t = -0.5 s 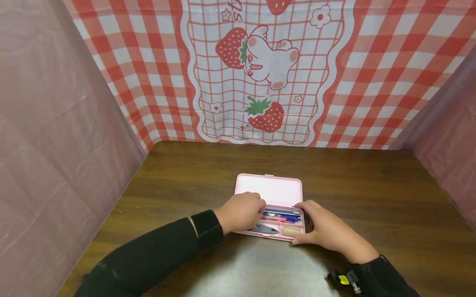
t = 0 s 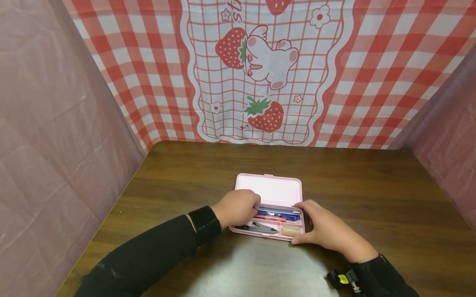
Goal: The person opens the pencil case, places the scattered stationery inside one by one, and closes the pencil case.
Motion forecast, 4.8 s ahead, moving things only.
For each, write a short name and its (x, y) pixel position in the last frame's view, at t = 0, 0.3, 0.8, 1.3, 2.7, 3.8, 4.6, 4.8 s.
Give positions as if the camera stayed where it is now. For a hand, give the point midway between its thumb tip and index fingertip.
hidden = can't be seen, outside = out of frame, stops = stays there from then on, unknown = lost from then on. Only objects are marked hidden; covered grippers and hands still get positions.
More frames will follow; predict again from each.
pink pencil case: (268, 208) (268, 208) (268, 208) (268, 208) (268, 206) (270, 214) (271, 220) (270, 220)
left hand: (260, 209) (250, 188) (236, 172) (239, 172) (253, 170) (259, 188) (267, 219) (268, 221)

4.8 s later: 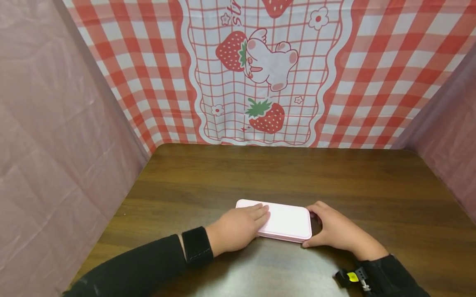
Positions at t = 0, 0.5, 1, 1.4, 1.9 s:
left hand: (269, 221) (270, 222) (271, 222) (269, 222) (247, 207)

